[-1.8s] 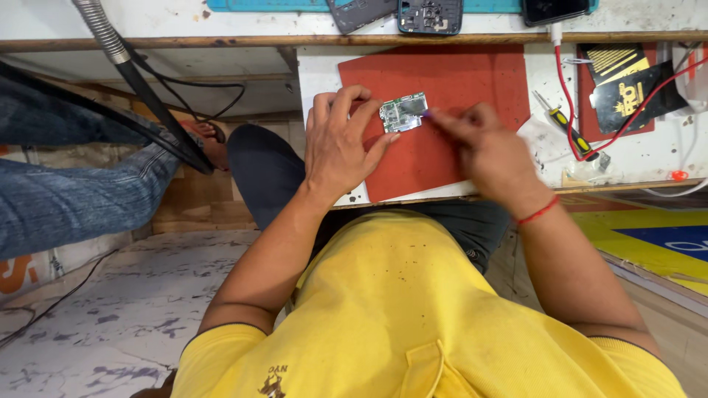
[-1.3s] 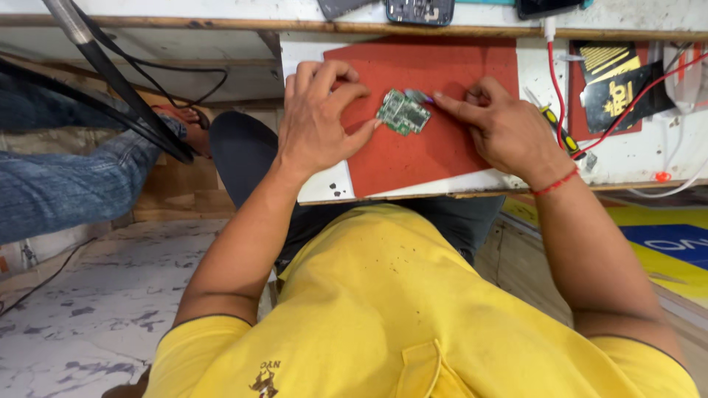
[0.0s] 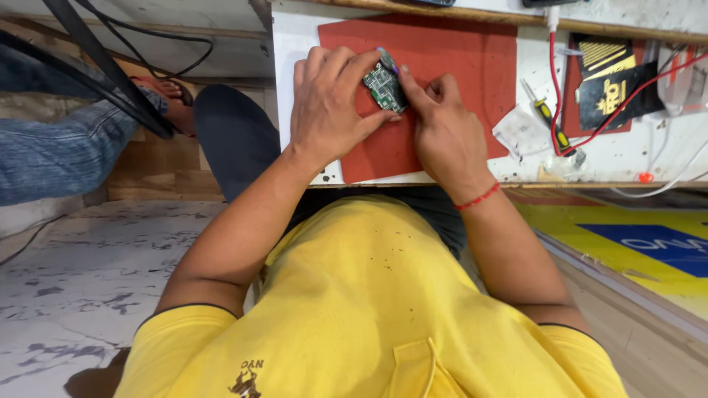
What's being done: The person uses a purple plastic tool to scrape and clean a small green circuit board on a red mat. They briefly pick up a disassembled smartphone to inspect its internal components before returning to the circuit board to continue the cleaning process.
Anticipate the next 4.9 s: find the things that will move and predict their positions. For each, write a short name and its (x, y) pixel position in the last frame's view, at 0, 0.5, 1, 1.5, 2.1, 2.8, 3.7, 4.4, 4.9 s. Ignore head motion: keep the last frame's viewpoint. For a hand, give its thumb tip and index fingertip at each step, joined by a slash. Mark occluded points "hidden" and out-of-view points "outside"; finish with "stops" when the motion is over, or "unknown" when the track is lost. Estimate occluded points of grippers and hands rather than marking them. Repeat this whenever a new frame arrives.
small green circuit board: (384, 87) (390, 94) (397, 91) (388, 95) (390, 84) (388, 88) (383, 92) (389, 71) (390, 75)
purple plastic brush: (395, 69) (413, 101) (418, 108) (410, 102) (386, 104) (390, 103) (397, 103) (392, 91) (391, 92)
left hand: (394, 120)/(378, 56) (396, 128)/(378, 61) (397, 127)/(390, 56) (400, 120)/(370, 82) (380, 110)/(375, 64) (379, 116)/(377, 70) (377, 118)/(368, 73) (381, 104)/(361, 62) (379, 109)/(361, 66)
right hand: (434, 121)/(409, 79) (440, 139)/(417, 96) (448, 141)/(426, 102) (438, 147)/(416, 103) (425, 139)/(396, 101) (425, 145)/(400, 106) (429, 132)/(409, 96) (431, 119)/(404, 84) (425, 130)/(396, 83)

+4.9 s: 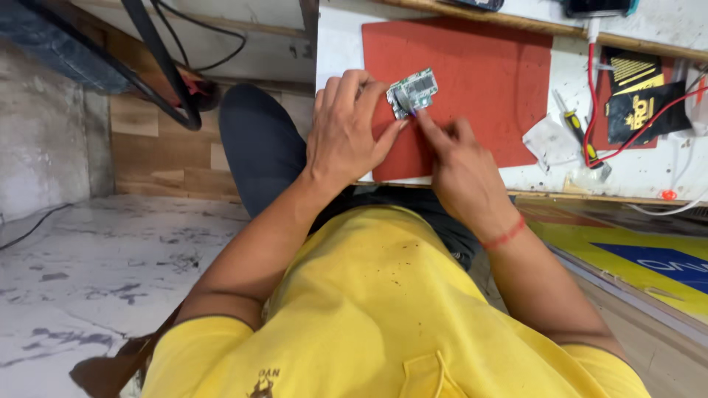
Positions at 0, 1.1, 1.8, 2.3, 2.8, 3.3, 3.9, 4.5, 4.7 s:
purple plastic brush: (412, 109) (437, 89) (434, 85) (419, 95) (420, 98) (420, 98) (413, 97) stops
left hand: (399, 125)/(385, 84) (402, 132)/(388, 97) outside/(459, 370) (458, 394)/(491, 358) (513, 388)/(534, 367) (486, 350)/(488, 335) (274, 161)/(233, 163) (143, 135)/(93, 125) (276, 233)/(311, 178)
right hand: (442, 149)/(417, 101) (461, 138)/(437, 99) (453, 126)/(439, 89) (443, 131)/(427, 97) (442, 128)/(428, 96) (440, 126)/(427, 98) (435, 123)/(422, 100) stops

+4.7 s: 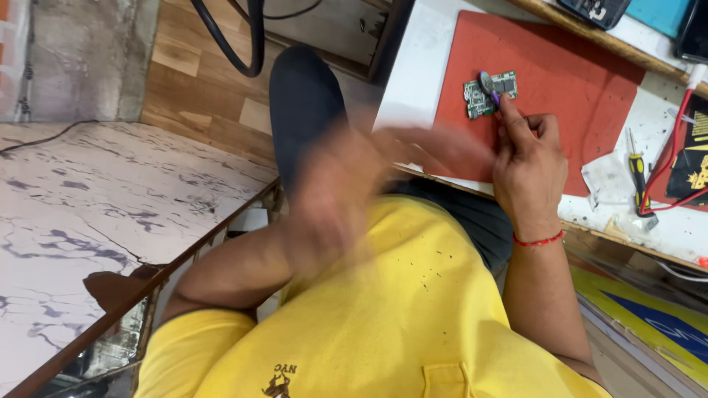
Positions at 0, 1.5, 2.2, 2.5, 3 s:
purple plastic brush: (494, 97) (506, 97) (508, 105) (530, 91) (503, 96)
left hand: (349, 193)/(397, 147) (478, 128)/(485, 77) (481, 131)/(489, 87) (476, 128)/(486, 80) (467, 117)/(471, 79)
right hand: (505, 129)/(503, 102) (527, 146)/(519, 98) (524, 153)/(524, 107) (527, 159)/(521, 108) (515, 163)/(501, 112)

